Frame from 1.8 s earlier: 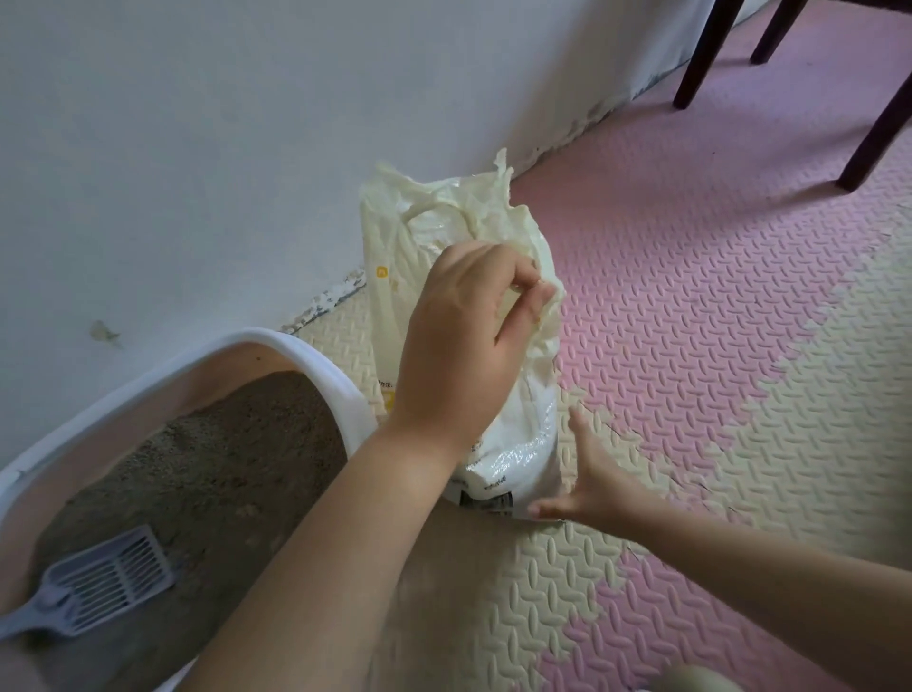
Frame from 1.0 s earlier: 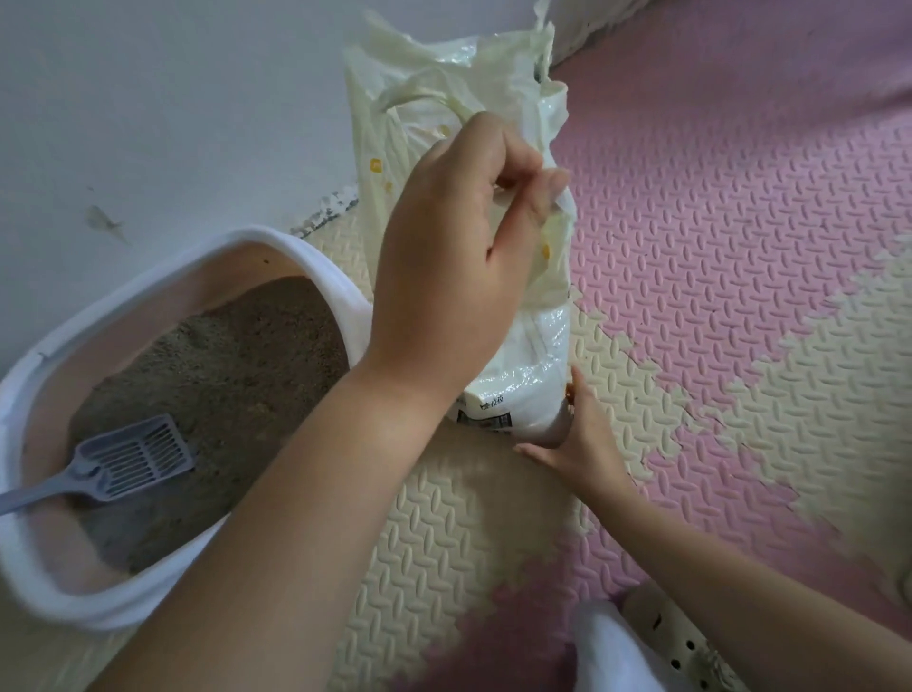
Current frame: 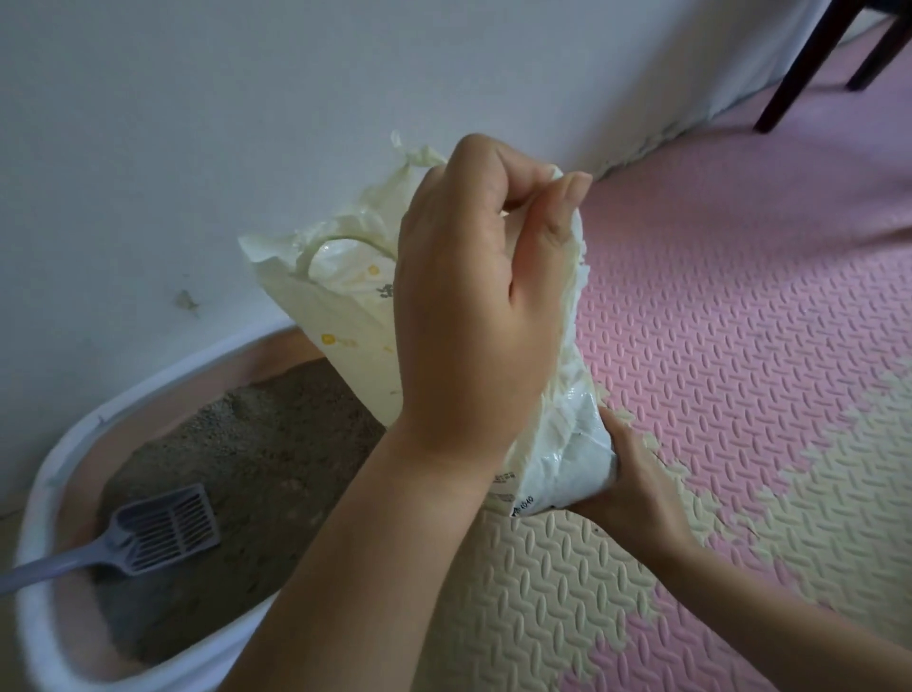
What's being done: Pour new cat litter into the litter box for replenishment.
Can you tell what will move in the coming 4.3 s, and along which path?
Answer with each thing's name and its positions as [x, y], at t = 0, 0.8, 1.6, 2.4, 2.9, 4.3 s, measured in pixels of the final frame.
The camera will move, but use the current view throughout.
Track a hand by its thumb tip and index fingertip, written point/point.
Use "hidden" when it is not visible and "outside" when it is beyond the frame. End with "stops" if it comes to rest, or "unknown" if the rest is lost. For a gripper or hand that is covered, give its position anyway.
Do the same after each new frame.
pale yellow cat litter bag: [549, 371] [429, 372] [342, 426] [322, 451] [330, 456] [320, 472]
left hand: [563, 167]/[545, 191] [227, 68]/[221, 101] [80, 227]/[88, 249] [63, 268]/[74, 289] [66, 292]/[82, 307] [96, 369]/[90, 375]
right hand: [540, 509]/[575, 409] [591, 473]/[581, 338] [550, 471]/[521, 387] [504, 462]/[487, 431] [489, 448]/[514, 453] [456, 446]/[483, 432]

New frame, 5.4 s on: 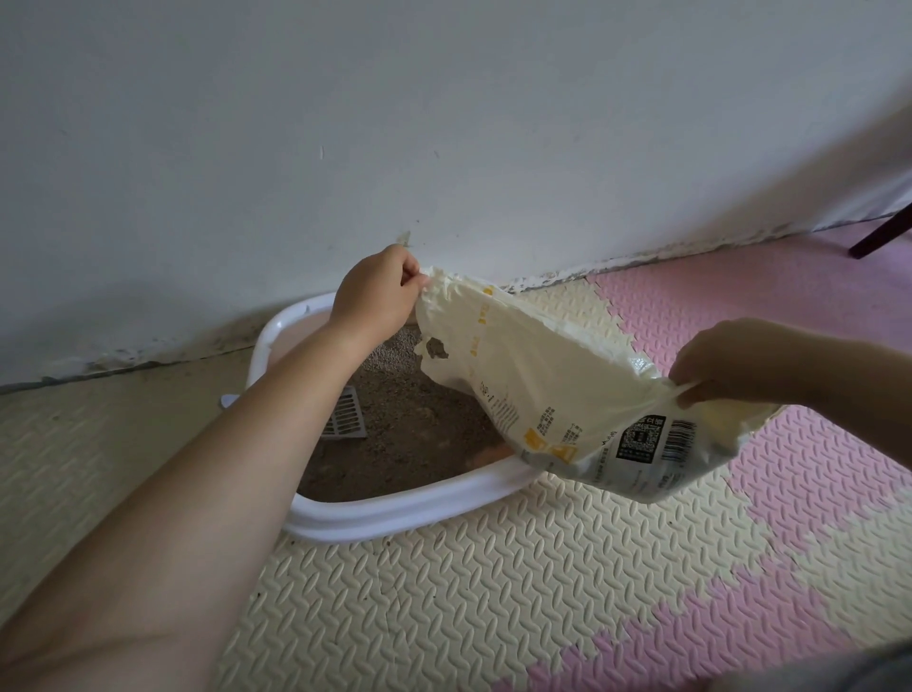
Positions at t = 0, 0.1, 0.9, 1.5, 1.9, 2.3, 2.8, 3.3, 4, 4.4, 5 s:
pale yellow cat litter bag: [567, 392] [570, 392] [575, 388] [563, 394] [567, 397] [583, 389] [625, 402] [657, 420] [728, 426] [798, 452] [815, 481]
left hand: [423, 273]/[412, 272] [427, 271]/[416, 271] [444, 259]/[433, 260] [418, 284]/[410, 289] [428, 280]/[418, 285] [480, 248]/[468, 251] [585, 233]/[572, 241] [656, 250]/[638, 258] [823, 261]/[798, 270] outside/[900, 291] [907, 334]/[889, 350]
right hand: [664, 395]/[661, 387] [669, 396]/[665, 390] [672, 399]/[666, 392] [664, 392]/[656, 384] [666, 397]/[661, 390] [698, 426]/[693, 426] [734, 448]/[723, 446] [767, 462]/[755, 462] [823, 475]/[838, 482] [872, 504]/[897, 498] [873, 525]/[888, 509]

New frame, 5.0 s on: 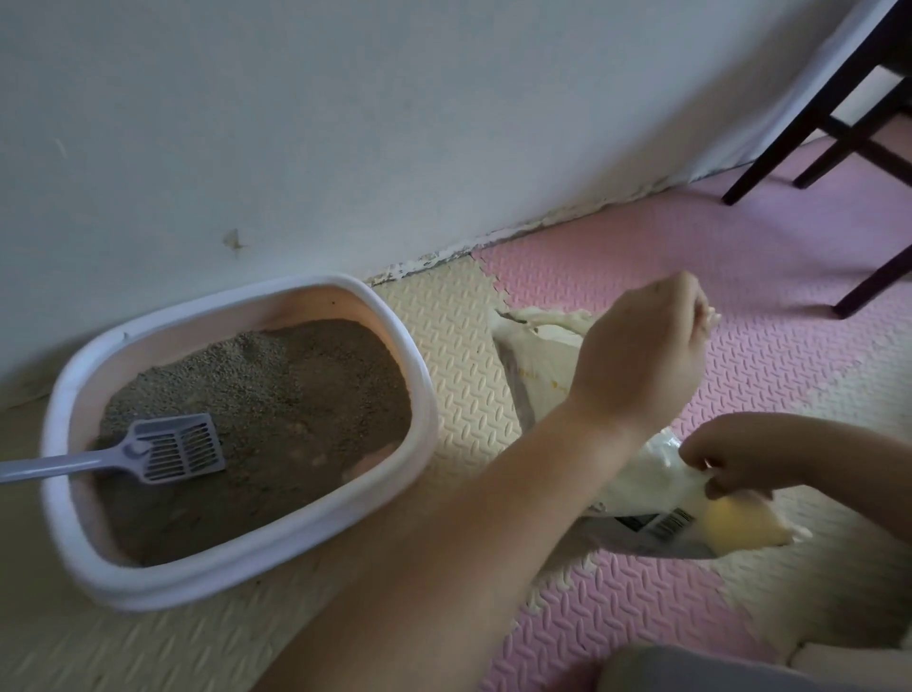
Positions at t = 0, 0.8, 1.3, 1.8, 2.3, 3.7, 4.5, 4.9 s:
pale yellow cat litter bag: [641, 464] [575, 422] [644, 465] [618, 436] [630, 438] [674, 362] [642, 377] [646, 370]
right hand: [706, 490]/[714, 476] [658, 379]/[664, 395] [675, 367]/[674, 385] [666, 357]/[667, 383] [680, 345]/[676, 368] [776, 282]/[751, 304] [747, 310]/[736, 320] [720, 321]/[731, 313]

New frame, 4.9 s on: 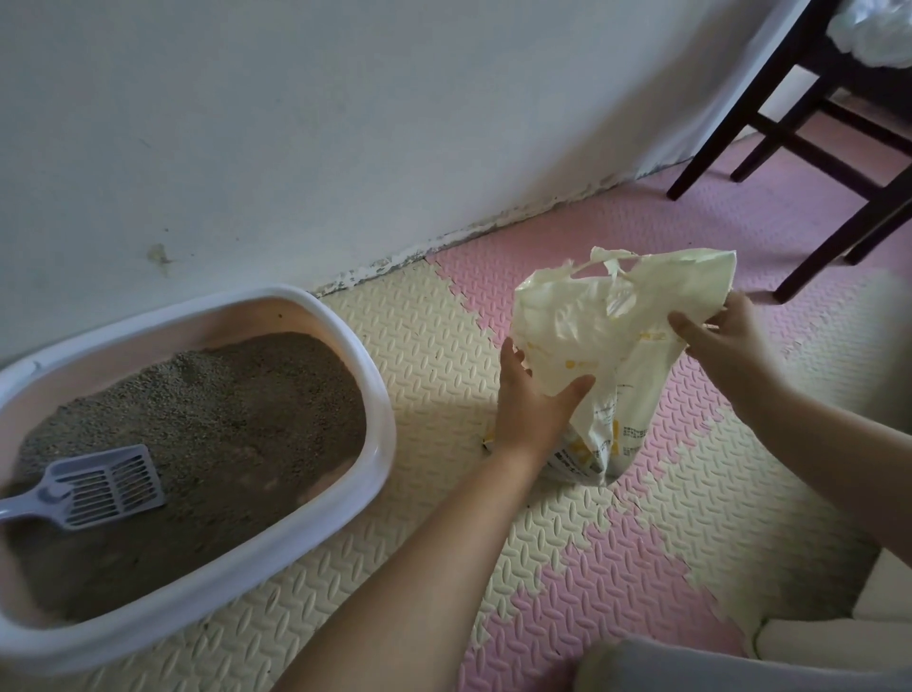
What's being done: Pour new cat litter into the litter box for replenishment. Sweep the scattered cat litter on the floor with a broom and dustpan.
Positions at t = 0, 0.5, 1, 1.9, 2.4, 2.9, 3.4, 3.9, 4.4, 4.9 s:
pale yellow cat litter bag: [606, 364] [586, 357] [563, 368] [489, 206] [470, 211] [516, 194] [516, 194] [516, 194] hidden hidden
left hand: [595, 374]/[520, 331] [573, 345]/[554, 344] [566, 338]/[556, 371] [505, 154]/[485, 186] [470, 185]/[475, 197] [417, 239]/[393, 191] unknown
right hand: [665, 314]/[676, 304] [602, 352]/[636, 323] [618, 334]/[621, 354] [575, 145]/[583, 170] [522, 185]/[553, 159] [447, 212]/[459, 177] unknown

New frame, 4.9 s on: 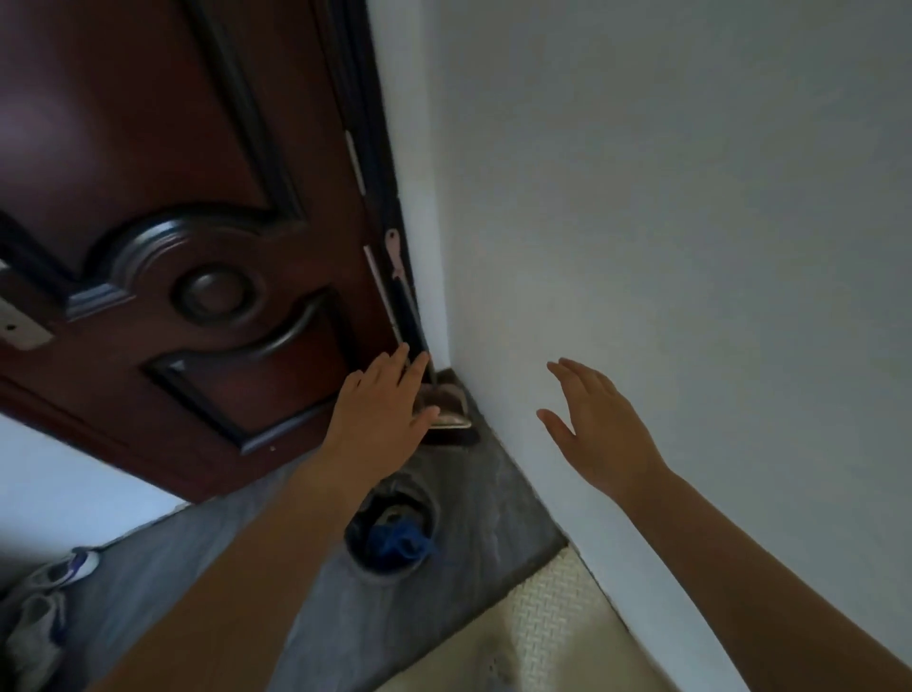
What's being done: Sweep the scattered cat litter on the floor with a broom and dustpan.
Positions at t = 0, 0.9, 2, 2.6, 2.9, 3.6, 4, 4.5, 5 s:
broom with metal handle: [405, 352] [405, 352] [405, 352] [405, 352] [430, 358] [432, 361] [451, 378] [491, 424] [537, 548]
long-handled beige dustpan: [445, 398] [445, 398] [445, 398] [403, 280] [404, 285] [402, 303] [403, 323] [417, 372] [475, 523]
left hand: [436, 402]/[420, 346] [355, 276]/[341, 244] [362, 247]/[350, 222] [392, 254]/[408, 237] [381, 261]/[398, 247] [394, 273]/[401, 260] [396, 289]/[393, 287] [425, 312]/[417, 310] [459, 430]/[450, 429]
right hand: [541, 407]/[552, 360] [384, 258]/[382, 234] [379, 281]/[371, 264] [420, 298]/[414, 272] [423, 291]/[420, 268] [423, 279]/[422, 278] [453, 316]/[439, 309] [511, 375]/[490, 364] [576, 537]/[561, 536]

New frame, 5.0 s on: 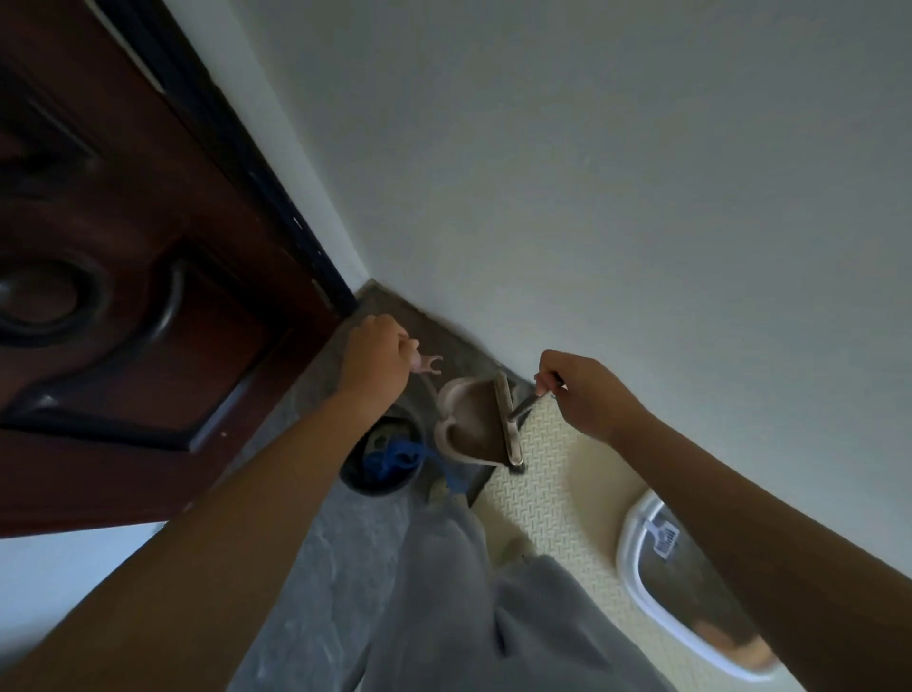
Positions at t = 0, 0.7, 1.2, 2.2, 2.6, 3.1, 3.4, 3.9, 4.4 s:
broom with metal handle: [523, 408] [565, 625] [563, 681] outside outside outside outside outside outside
long-handled beige dustpan: [467, 418] [511, 657] outside outside outside outside outside outside outside
left hand: [412, 336]/[402, 338] [473, 599]/[467, 600] outside outside outside outside outside outside outside
right hand: [567, 387]/[555, 392] outside outside outside outside outside outside outside outside

